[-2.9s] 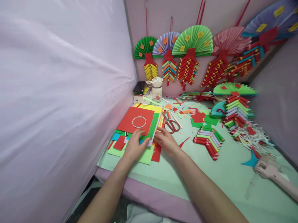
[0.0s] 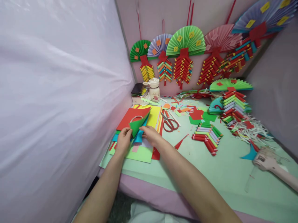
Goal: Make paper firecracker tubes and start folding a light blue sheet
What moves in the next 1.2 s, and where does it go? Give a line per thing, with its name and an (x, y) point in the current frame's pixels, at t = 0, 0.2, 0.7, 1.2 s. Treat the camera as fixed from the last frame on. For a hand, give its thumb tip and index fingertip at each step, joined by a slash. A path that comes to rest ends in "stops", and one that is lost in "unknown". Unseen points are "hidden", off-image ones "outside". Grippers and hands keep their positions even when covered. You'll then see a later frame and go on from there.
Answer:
yellow paper sheet: (154, 115) (154, 115) (154, 115) (146, 118)
bunch of red, green and blue paper sheets: (135, 121) (137, 122) (133, 119) (129, 115)
left hand: (133, 129)/(132, 131) (138, 139)/(135, 127) (134, 131)/(135, 125) (125, 127)/(125, 128)
right hand: (139, 128)/(139, 128) (139, 123)/(139, 125) (137, 116)/(136, 119) (151, 139)/(151, 131)

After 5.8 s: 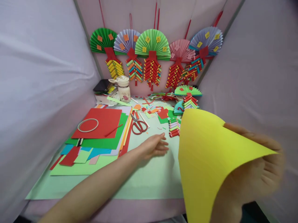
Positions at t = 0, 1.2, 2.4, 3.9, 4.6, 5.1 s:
yellow paper sheet: (210, 158) (159, 167) (159, 167) (156, 147) stops
left hand: (165, 133)/(167, 140) (146, 135)/(147, 132) (150, 138)/(149, 137) (140, 173)/(142, 171) (139, 167)/(137, 171) (139, 166)/(135, 171)
right hand: (247, 138)/(246, 137) (191, 194)/(186, 197) (194, 192)/(186, 193) (172, 172)/(170, 171) (174, 168)/(175, 171) (175, 167)/(178, 171)

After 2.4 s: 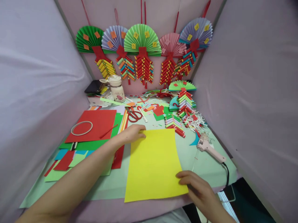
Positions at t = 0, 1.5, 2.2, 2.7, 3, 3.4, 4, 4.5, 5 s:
yellow paper sheet: (155, 164) (151, 144) stops
left hand: (145, 136)/(144, 135) (136, 172)/(139, 169) (135, 165)/(133, 170) (135, 165)/(132, 170) (135, 165)/(132, 170) (152, 168)/(148, 171) (153, 166)/(150, 170) (148, 164)/(142, 168) (148, 164)/(142, 167)
right hand: (189, 185)/(182, 187) (168, 168)/(166, 167) (170, 163)/(172, 167) (172, 163)/(174, 166) (171, 163)/(175, 167) (172, 163)/(174, 166) (162, 164)/(165, 167) (165, 163)/(169, 167) (165, 163)/(169, 167)

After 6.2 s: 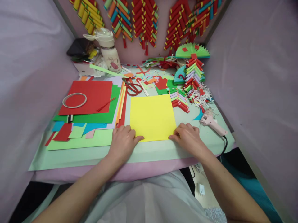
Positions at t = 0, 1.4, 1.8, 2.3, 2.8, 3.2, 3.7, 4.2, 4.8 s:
left hand: (142, 136)/(133, 140) (156, 159)/(159, 144) (162, 166)/(157, 141) (162, 165)/(157, 140) (154, 168)/(145, 140) (145, 167)/(137, 140) (143, 166)/(136, 141) (137, 160)/(140, 145) (149, 149)/(153, 144)
right hand: (171, 135)/(176, 139) (169, 142)/(165, 140) (164, 153)/(158, 140) (160, 157)/(157, 140) (163, 155)/(161, 140) (175, 152)/(173, 138) (176, 152)/(177, 138) (178, 149)/(175, 138) (160, 147)/(158, 144)

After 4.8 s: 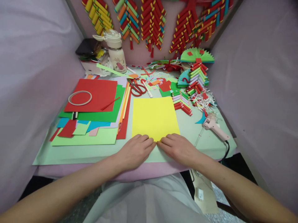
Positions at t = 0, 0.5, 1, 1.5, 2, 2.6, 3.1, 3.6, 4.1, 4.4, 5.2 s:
left hand: (151, 149)/(155, 145) (140, 150)/(144, 147) (129, 152)/(135, 147) (128, 153)/(133, 148) (125, 150)/(130, 146) (152, 151)/(155, 147) (130, 152)/(135, 147) (126, 153)/(131, 148) (123, 153)/(130, 148) (130, 154)/(136, 145) (156, 164)/(158, 138)
right hand: (162, 148)/(160, 145) (174, 147)/(172, 146) (187, 147)/(182, 145) (181, 151)/(174, 145) (175, 150)/(169, 145) (161, 151)/(159, 147) (180, 149)/(174, 147) (186, 150)/(180, 143) (177, 154)/(173, 145) (177, 153)/(172, 145) (182, 148)/(180, 143)

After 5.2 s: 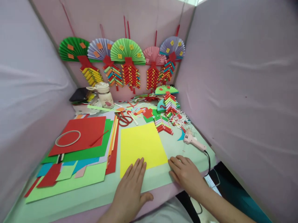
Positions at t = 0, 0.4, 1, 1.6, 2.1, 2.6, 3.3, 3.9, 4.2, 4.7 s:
white craft knife: (60, 159) (60, 159) (60, 159) (60, 160) (60, 179) (132, 186) (181, 165) (182, 172) (179, 171) (174, 176)
left hand: (151, 194)/(148, 163) (150, 200)/(147, 169) (152, 195)/(145, 165) (60, 159)/(50, 165) (62, 183)/(53, 202) (141, 209)/(143, 213) (160, 194)/(157, 161) unknown
right hand: (171, 168)/(168, 163) (169, 167)/(167, 160) (151, 179)/(148, 169) (149, 179)/(148, 168) (149, 178)/(148, 167) (153, 178)/(148, 168) (182, 169)/(178, 162) (193, 178)/(184, 169) (192, 178)/(182, 169) (186, 181)/(176, 172)

